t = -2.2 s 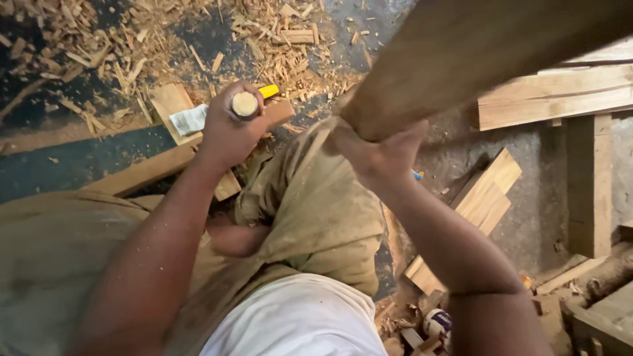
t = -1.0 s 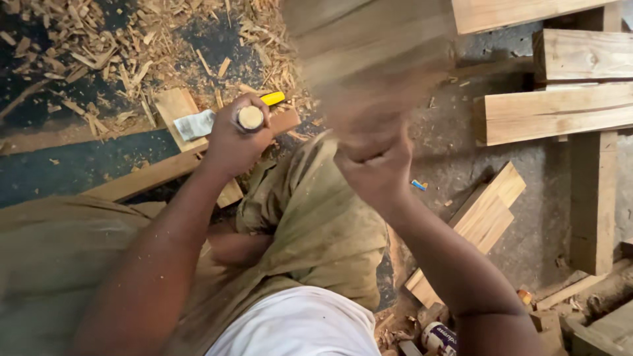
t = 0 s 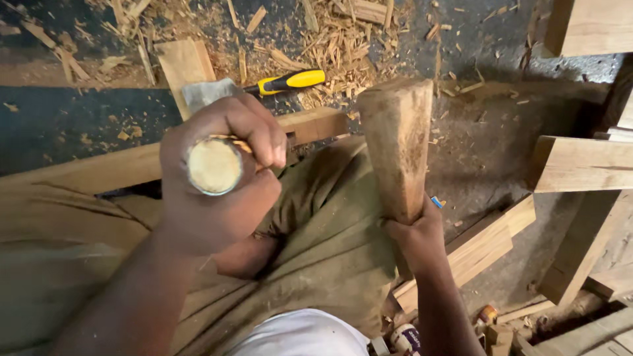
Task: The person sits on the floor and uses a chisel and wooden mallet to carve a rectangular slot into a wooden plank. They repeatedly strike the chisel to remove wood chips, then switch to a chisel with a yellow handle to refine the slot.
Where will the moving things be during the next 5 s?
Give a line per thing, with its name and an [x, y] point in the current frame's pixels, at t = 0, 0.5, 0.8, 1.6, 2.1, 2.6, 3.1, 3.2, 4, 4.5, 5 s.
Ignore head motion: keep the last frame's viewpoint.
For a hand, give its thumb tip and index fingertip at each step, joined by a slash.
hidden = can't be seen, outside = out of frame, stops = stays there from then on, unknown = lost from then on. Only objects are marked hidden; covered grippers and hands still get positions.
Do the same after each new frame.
wooden mallet: [398, 158] [394, 156] [392, 155] [467, 159] [361, 157] [537, 166] [371, 153] [404, 139] [411, 32] [385, 13] [379, 9]
wooden-handled chisel: [216, 164] [224, 150] [223, 153] [262, 124] [284, 131] [303, 136] [299, 138] [298, 139] [139, 77] [134, 93] [88, 76]
long wooden plank with a slot: [129, 166] [129, 166] [129, 166] [129, 166] [129, 166] [129, 166] [129, 166] [129, 166] [129, 166] [129, 166] [219, 139]
left hand: [269, 174]/[259, 164] [267, 161]/[261, 155] [269, 165]/[263, 158] [291, 141]/[295, 134] [326, 144]/[322, 131] [326, 142]/[327, 126] [322, 151]/[328, 127] [312, 143]/[321, 125] [173, 107]/[165, 79] [122, 81]/[128, 72] [194, 159]/[198, 153]
right hand: [384, 222]/[394, 191] [380, 222]/[392, 191] [381, 222]/[392, 193] [458, 200]/[540, 154] [476, 181]/[506, 143] [447, 196]/[536, 149] [447, 182]/[471, 146] [441, 195]/[500, 160] [395, 55]/[399, 47] [364, 48]/[401, 26] [380, 22]/[404, 4]

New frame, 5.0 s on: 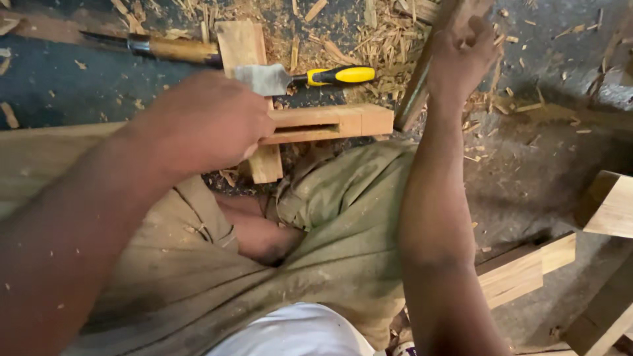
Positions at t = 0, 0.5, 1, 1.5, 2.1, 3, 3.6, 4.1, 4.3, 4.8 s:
wooden mallet: [450, 22] [449, 22] [450, 33] [445, 40] stops
long wooden plank with a slot: [277, 127] [297, 121] [240, 127] [238, 122] [148, 132] [70, 123] [60, 151] [82, 167] [99, 182] [126, 187]
left hand: [247, 142]/[251, 137] [274, 128]/[274, 124] [215, 168]/[221, 121] [217, 133]/[217, 110] [240, 131]/[234, 93] [201, 105]/[196, 58] [196, 126]/[181, 84] [198, 137]/[187, 113] [197, 135]/[191, 121] [216, 142]/[204, 114]
right hand: [447, 35]/[475, 21] [444, 31]/[465, 17] [416, 33]/[415, 24] [368, 53]/[374, 72] [384, 60]/[370, 66] [372, 56]/[359, 67] [383, 79]/[380, 81] [363, 77]/[367, 85] [364, 76]/[371, 83] [370, 106]/[380, 96]

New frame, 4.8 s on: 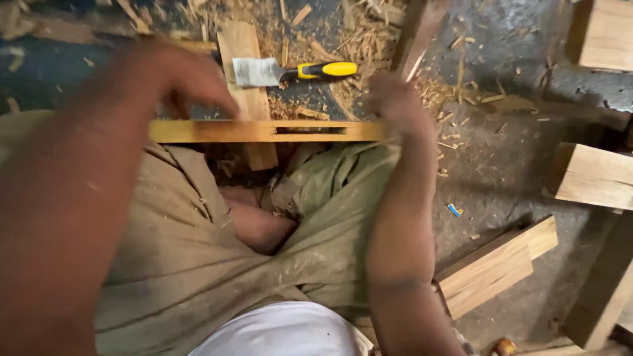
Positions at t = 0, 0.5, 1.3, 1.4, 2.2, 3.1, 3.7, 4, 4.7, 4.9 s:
wooden mallet: [417, 35] [419, 47] [413, 49] [417, 43] [410, 50] [411, 49] [410, 49] [408, 48] [427, 34] [437, 39]
wooden-handled chisel: [173, 44] [202, 47] [291, 59] [280, 36] [330, 98] [336, 94] [332, 91] [326, 89] [346, 67] [370, 133]
right hand: [368, 91]/[376, 83] [390, 84]/[416, 78] [387, 83]/[407, 78] [388, 80]/[407, 79] [387, 60]/[393, 63] [384, 64]/[387, 65] [384, 65]/[386, 65] [385, 67]/[386, 65] [402, 66]/[402, 63] [429, 72]/[428, 68]

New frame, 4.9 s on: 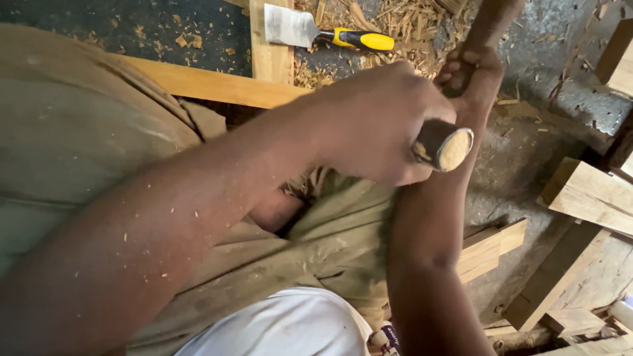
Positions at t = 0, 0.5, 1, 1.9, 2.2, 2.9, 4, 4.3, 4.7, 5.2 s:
wooden mallet: [492, 22] [619, 147] [515, 128] [445, 157] [625, 239] [544, 115] [617, 108] outside outside outside
wooden-handled chisel: [433, 143] [432, 67] [415, 106] [422, 98] [420, 100] [391, 112] [373, 106] [380, 78] [369, 76] [367, 71]
left hand: [421, 161]/[426, 147] [435, 114]/[429, 91] [421, 140]/[416, 114] [425, 134]/[416, 113] [419, 134]/[410, 117] [404, 151]/[424, 119] [384, 133]/[387, 112] [384, 115]/[388, 96] [378, 115]/[379, 97] [374, 108]/[374, 94]
right hand: [467, 58]/[466, 53] outside [458, 191]/[509, 171] [417, 209]/[430, 187] [511, 216]/[556, 191] [485, 193]/[547, 163] [490, 200]/[542, 157] [606, 241]/outside [563, 260]/[596, 227] [556, 224]/[597, 195]

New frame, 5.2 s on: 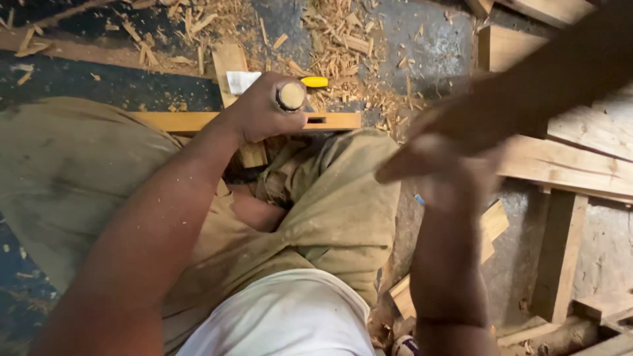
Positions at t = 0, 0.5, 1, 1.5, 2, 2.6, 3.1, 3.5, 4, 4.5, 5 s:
wooden mallet: [524, 94] [502, 77] [395, 74] [390, 166] [386, 158] [384, 157] [466, 135] [457, 61] [509, 87] [500, 91] [349, 74]
wooden-handled chisel: [288, 98] [286, 101] [282, 100] [277, 72] [303, 83] [304, 81] [298, 70] [294, 80] [297, 93] [291, 90] [283, 98]
left hand: [301, 120]/[299, 112] [298, 123]/[296, 115] [294, 123]/[291, 101] [322, 94]/[294, 95] [327, 97]/[320, 92] [323, 97]/[313, 89] [318, 97]/[312, 78] [314, 102]/[307, 88] [316, 117]/[310, 106] [308, 116]/[303, 106] [305, 121]/[303, 105]
right hand: [419, 143]/[435, 117] [402, 146]/[425, 120] [368, 148]/[390, 118] [378, 216]/[385, 204] [371, 210]/[382, 193] [370, 209]/[381, 193] [414, 174]/[412, 156] [404, 117]/[434, 73] [414, 132]/[442, 99] [405, 133]/[425, 116] [382, 131]/[401, 109]

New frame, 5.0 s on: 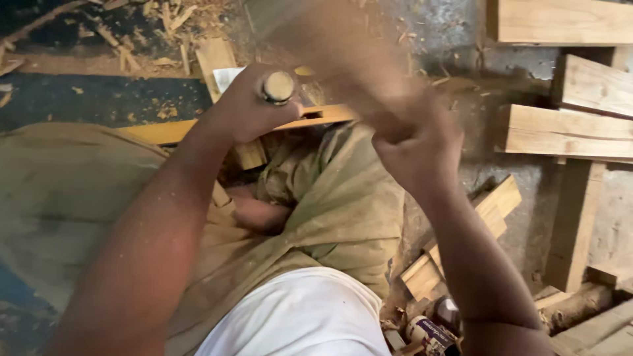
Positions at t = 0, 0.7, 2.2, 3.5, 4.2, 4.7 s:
wooden mallet: [346, 59] [462, 61] [394, 134] [539, 107] [443, 64] [337, 99]
wooden-handled chisel: [277, 89] [280, 86] [170, 48] [290, 81] [280, 89] [278, 109]
left hand: [303, 112]/[299, 95] [301, 112]/[299, 99] [250, 73]/[234, 51] [314, 105]/[307, 94] [301, 113]/[302, 96] [294, 121]/[303, 95]
right hand: [386, 120]/[405, 96] [383, 135]/[407, 114] [386, 195]/[397, 173] [419, 147]/[443, 122] [385, 147]/[409, 118] [391, 154]/[405, 116]

